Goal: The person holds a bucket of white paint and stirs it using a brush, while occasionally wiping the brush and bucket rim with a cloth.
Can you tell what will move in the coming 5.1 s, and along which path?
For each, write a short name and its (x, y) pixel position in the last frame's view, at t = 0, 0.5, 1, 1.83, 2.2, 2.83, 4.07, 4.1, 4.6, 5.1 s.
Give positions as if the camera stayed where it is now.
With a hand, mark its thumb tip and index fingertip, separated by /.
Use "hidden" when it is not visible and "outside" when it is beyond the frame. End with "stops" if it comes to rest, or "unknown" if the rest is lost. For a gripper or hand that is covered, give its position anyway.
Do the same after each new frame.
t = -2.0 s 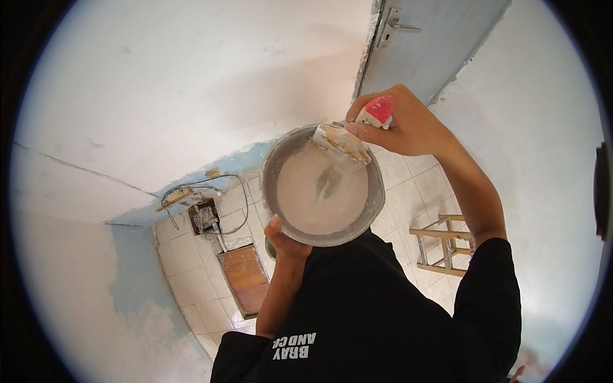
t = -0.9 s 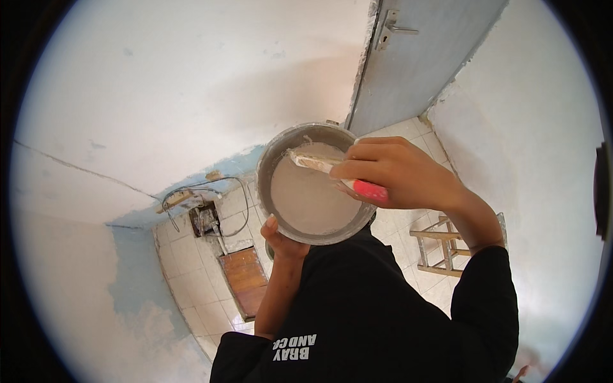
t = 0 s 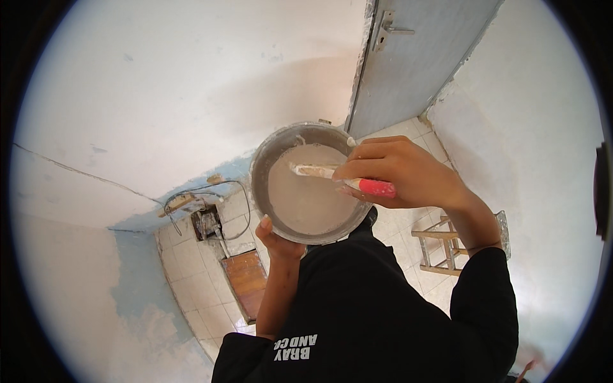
gray paint bucket: (310, 183) (309, 181) (313, 181) (320, 179) (318, 179) (314, 180) (322, 182) (322, 183) (326, 181) (327, 185)
paintbrush with red-tipped handle: (339, 176) (336, 194) (326, 185) (321, 146) (343, 146) (344, 135) (322, 171) (319, 173) (324, 169) (352, 154)
left hand: (262, 219)/(285, 183) (281, 214)/(287, 182) (271, 207)/(289, 182) (266, 209)/(293, 175) (268, 211)/(292, 177) (265, 215)/(289, 181) (279, 216)/(295, 185) (279, 215)/(295, 185) (279, 214)/(299, 177) (274, 217)/(297, 179)
right hand: (354, 193)/(344, 179) (349, 209)/(345, 199) (326, 182)/(331, 183) (320, 141)/(324, 138) (340, 144)/(343, 143) (340, 123)/(347, 125) (324, 175)/(339, 173) (321, 177)/(338, 176) (322, 159)/(326, 161) (349, 145)/(354, 144)

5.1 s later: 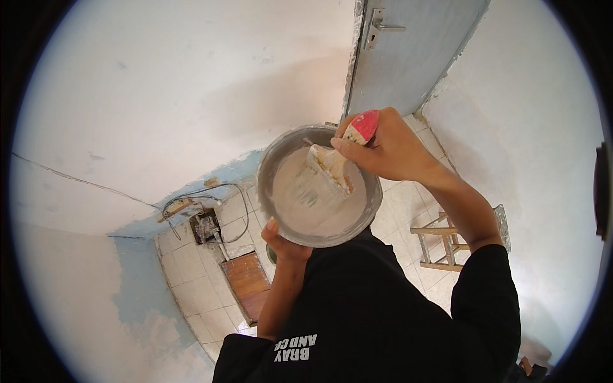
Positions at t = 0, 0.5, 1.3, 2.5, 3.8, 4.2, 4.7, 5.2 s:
gray paint bucket: (319, 186) (315, 187) (313, 185) (308, 181) (311, 179) (309, 178) (307, 179) (292, 172)
paintbrush with red-tipped handle: (342, 154) (320, 161) (315, 169) (313, 208) (317, 167) (332, 147) (340, 128) (340, 190)
left hand: (268, 219)/(290, 180) (266, 223)/(289, 195) (264, 218)/(282, 183) (261, 214)/(287, 184) (262, 212)/(287, 176) (259, 212)/(282, 177) (254, 214)/(282, 179) (246, 207)/(266, 176)
right hand: (338, 145)/(344, 143) (326, 170)/(319, 157) (311, 165)/(318, 163) (330, 220)/(324, 211) (319, 156)/(322, 157) (328, 139)/(335, 140) (340, 124)/(343, 123) (363, 208)/(348, 199)

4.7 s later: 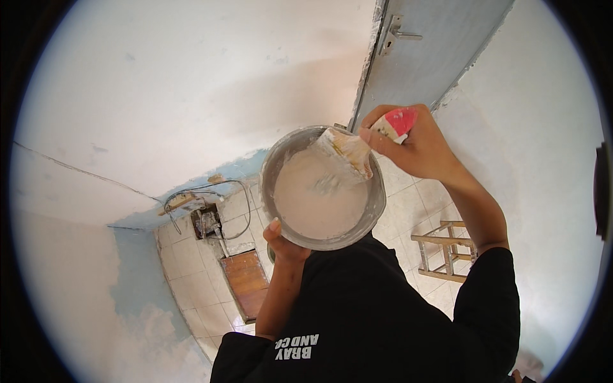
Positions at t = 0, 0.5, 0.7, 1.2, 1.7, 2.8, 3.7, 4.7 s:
gray paint bucket: (323, 188) (307, 179) (306, 177) (308, 177) (310, 179) (319, 178) (346, 155) (386, 129)
paintbrush with red-tipped handle: (364, 143) (360, 205) (370, 217) (379, 217) (382, 194) (342, 159) (413, 91) (426, 98)
left hand: (268, 220)/(297, 186) (260, 214)/(279, 182) (255, 210)/(275, 178) (261, 208)/(277, 177) (261, 210)/(282, 179) (274, 212)/(293, 181) (291, 180)/(314, 150) (345, 150)/(356, 130)
right hand: (365, 139)/(367, 138) (380, 223)/(368, 214) (394, 237)/(384, 231) (409, 238)/(400, 231) (395, 209)/(389, 194) (341, 149)/(345, 151) (428, 72)/(422, 77) (430, 109)/(428, 97)

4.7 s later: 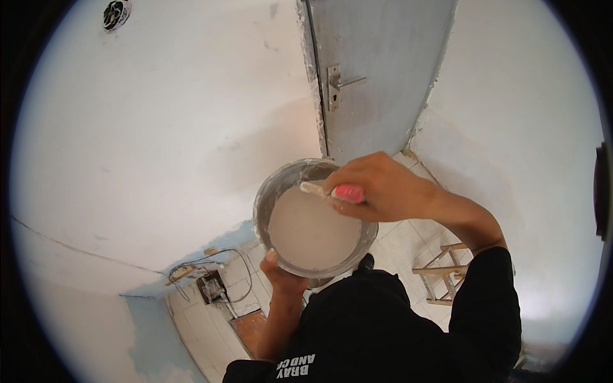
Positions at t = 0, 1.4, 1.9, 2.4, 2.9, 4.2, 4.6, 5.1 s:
gray paint bucket: (315, 217) (332, 201) (325, 195) (316, 201) (315, 208) (307, 216) (308, 216) (305, 222)
paintbrush with red-tipped handle: (330, 192) (336, 198) (327, 161) (329, 192) (300, 187) (319, 193) (298, 200) (308, 177)
left hand: (270, 254)/(290, 222) (295, 231)/(309, 206) (288, 228)/(297, 203) (276, 234)/(295, 205) (285, 244)/(288, 217) (284, 248)/(285, 221) (266, 250)/(286, 219) (277, 257)/(284, 232)
right hand: (337, 203)/(334, 190) (340, 204)/(337, 198) (328, 169)/(324, 162) (329, 193)/(331, 188) (299, 194)/(301, 187) (321, 200)/(317, 194) (299, 206)/(300, 199) (303, 178)/(307, 174)

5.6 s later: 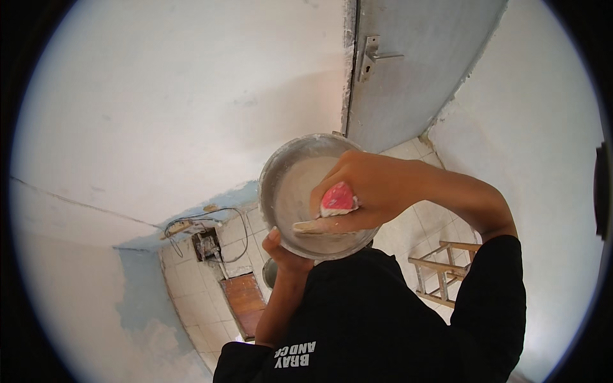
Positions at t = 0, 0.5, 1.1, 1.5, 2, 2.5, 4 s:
gray paint bucket: (321, 196) (322, 196) (312, 198) (304, 197) (312, 192) (306, 193) (305, 193)
paintbrush with red-tipped handle: (331, 215) (309, 174) (315, 163) (315, 197) (305, 177) (324, 166) (328, 176)
left hand: (271, 229)/(295, 193) (274, 229)/(294, 197) (270, 233)/(284, 199) (254, 229)/(278, 194) (278, 230)/(284, 197) (266, 231)/(281, 194) (253, 227)/(281, 194)
right hand: (332, 222)/(328, 212) (304, 182)/(318, 170) (309, 173)/(326, 161) (316, 204)/(315, 194) (306, 185)/(305, 177) (321, 173)/(324, 167) (325, 183)/(325, 175)

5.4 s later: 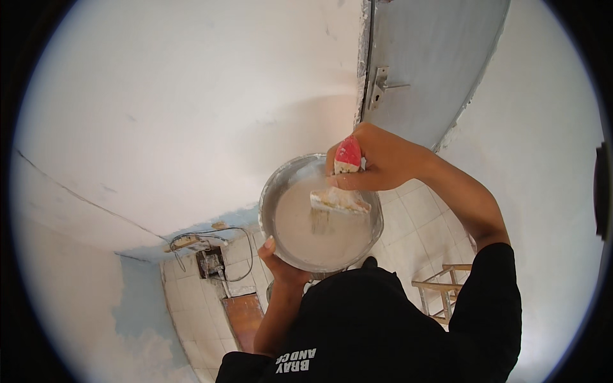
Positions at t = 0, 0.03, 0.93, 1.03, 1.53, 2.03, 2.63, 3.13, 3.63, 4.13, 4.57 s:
gray paint bucket: (321, 212) (320, 213) (315, 234) (313, 234) (315, 245) (316, 246) (312, 236) (306, 230) (303, 227) stops
paintbrush with red-tipped handle: (343, 185) (338, 180) (310, 208) (305, 224) (313, 210) (318, 255) (350, 176) (355, 161) (361, 157) (354, 154) (355, 148)
left hand: (268, 239)/(297, 205) (268, 240)/(296, 206) (259, 255)/(291, 230) (257, 258)/(290, 231) (262, 270)/(289, 239) (260, 269)/(294, 240) (260, 260)/(286, 229) (250, 255)/(280, 222) (249, 254)/(276, 219) (252, 251)/(280, 219) (252, 251)/(281, 217)
right hand: (334, 182)/(340, 178) (331, 178)/(338, 173) (304, 213)/(314, 206) (303, 229)/(305, 222) (311, 215)/(312, 207) (315, 260)/(315, 253) (362, 149)/(364, 152) (362, 144)/(365, 147) (369, 130)/(372, 137) (352, 130)/(362, 134) (356, 121)/(365, 127)

